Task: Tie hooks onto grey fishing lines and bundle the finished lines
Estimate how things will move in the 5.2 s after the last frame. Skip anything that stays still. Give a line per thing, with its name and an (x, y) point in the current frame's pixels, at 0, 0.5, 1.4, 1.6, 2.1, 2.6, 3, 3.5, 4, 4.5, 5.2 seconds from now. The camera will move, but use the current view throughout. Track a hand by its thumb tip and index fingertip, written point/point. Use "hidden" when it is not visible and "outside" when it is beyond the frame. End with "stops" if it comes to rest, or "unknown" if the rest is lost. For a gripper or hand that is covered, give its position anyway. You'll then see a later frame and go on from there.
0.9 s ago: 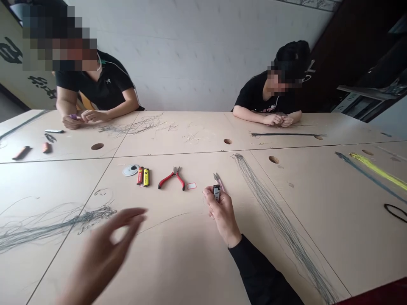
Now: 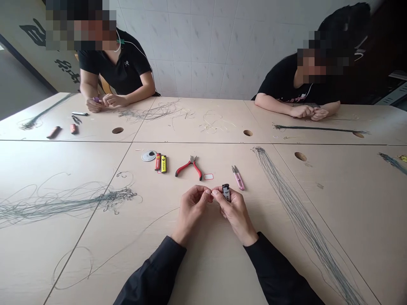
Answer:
single grey fishing line: (123, 248) (124, 248) (121, 250) (124, 248) (122, 248) (124, 246) (124, 247) (123, 248) (125, 247) (133, 241) (127, 246)
right hand: (214, 191)/(212, 195) (214, 192)/(212, 195) (214, 194)/(213, 196) (216, 192)/(212, 186) (212, 194)/(211, 196) (213, 194)/(212, 196) (213, 192)/(212, 196) (213, 193)/(213, 198) (214, 192)/(213, 196) stops

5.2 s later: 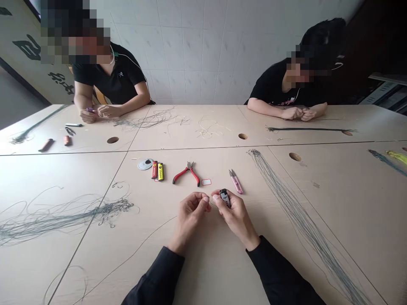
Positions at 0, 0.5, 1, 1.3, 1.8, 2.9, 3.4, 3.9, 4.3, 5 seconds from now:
black and white lighter: (225, 198) (225, 201) (225, 200) (228, 198) (226, 188) (223, 192) stops
single grey fishing line: (124, 261) (126, 263) (128, 262) (125, 262) (115, 273) (122, 266) stops
left hand: (209, 195)/(209, 200) (213, 198)/(212, 201) (213, 198)/(212, 203) (209, 196)/(207, 200) (202, 184)/(201, 188) (210, 194)/(210, 200) stops
right hand: (214, 195)/(213, 198) (214, 198)/(214, 201) (214, 198)/(214, 200) (217, 195)/(216, 195) (224, 179)/(220, 180) (214, 192)/(212, 197) stops

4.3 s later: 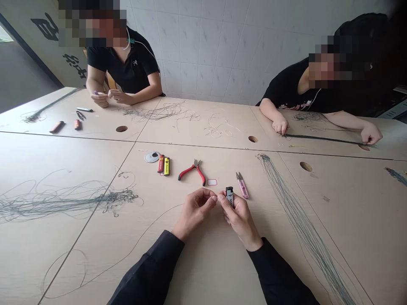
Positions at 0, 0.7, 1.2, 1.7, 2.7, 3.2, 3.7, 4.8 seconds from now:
pink thread snips: (242, 186) (242, 186) (242, 186) (242, 186) (242, 186) (242, 186) (244, 183) (227, 196)
right hand: (219, 196)/(217, 201) (220, 196)/(216, 201) (219, 196)/(218, 202) (219, 196)/(218, 202) (223, 194)/(222, 196) (221, 196)/(223, 193) (245, 187)/(245, 185) (219, 195)/(219, 200)

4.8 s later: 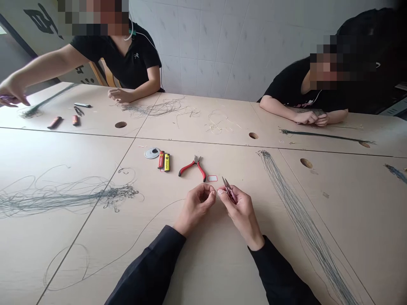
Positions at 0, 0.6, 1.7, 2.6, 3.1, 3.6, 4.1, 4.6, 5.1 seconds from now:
pink thread snips: (230, 191) (226, 194) (218, 194) (229, 193) (226, 195) (225, 195) (218, 192) (215, 194) (228, 187)
right hand: (220, 192)/(220, 197) (219, 193)/(220, 202) (218, 195)/(214, 200) (221, 192)/(220, 200) (219, 193)/(221, 201) (220, 193)/(224, 204) (224, 191)/(218, 203) (217, 196)/(214, 204) (232, 191)/(229, 204)

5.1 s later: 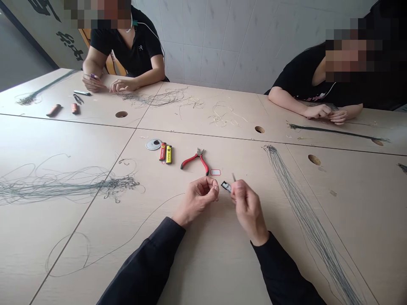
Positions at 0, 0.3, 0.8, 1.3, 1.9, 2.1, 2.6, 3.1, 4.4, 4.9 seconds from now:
pink thread snips: (235, 180) (222, 187) (219, 187) (223, 187) (219, 187) (226, 185) (232, 190) (233, 186) (221, 184) (221, 185)
right hand: (236, 184)/(233, 198) (224, 190)/(223, 201) (220, 191)/(217, 200) (226, 190)/(225, 200) (219, 191)/(218, 199) (229, 187)/(228, 200) (223, 188)/(223, 194) (226, 186)/(227, 193) (223, 188)/(222, 198) (222, 189)/(221, 199)

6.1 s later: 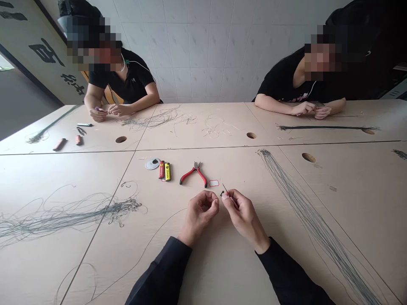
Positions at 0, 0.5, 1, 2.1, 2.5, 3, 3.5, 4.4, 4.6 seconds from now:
black and white lighter: (223, 194) (223, 194) (223, 194) (223, 194) (229, 201) (226, 200) (225, 205) (226, 204) (230, 199)
pink thread snips: (230, 197) (217, 196) (217, 196) (242, 191) (240, 189) stops
right hand: (223, 196)/(223, 204) (223, 196)/(221, 207) (219, 200)/(220, 209) (241, 190)/(243, 189) (230, 195)/(232, 187) (230, 190)/(226, 204) (227, 191)/(233, 213) (230, 189)/(231, 210) (225, 193)/(225, 201)

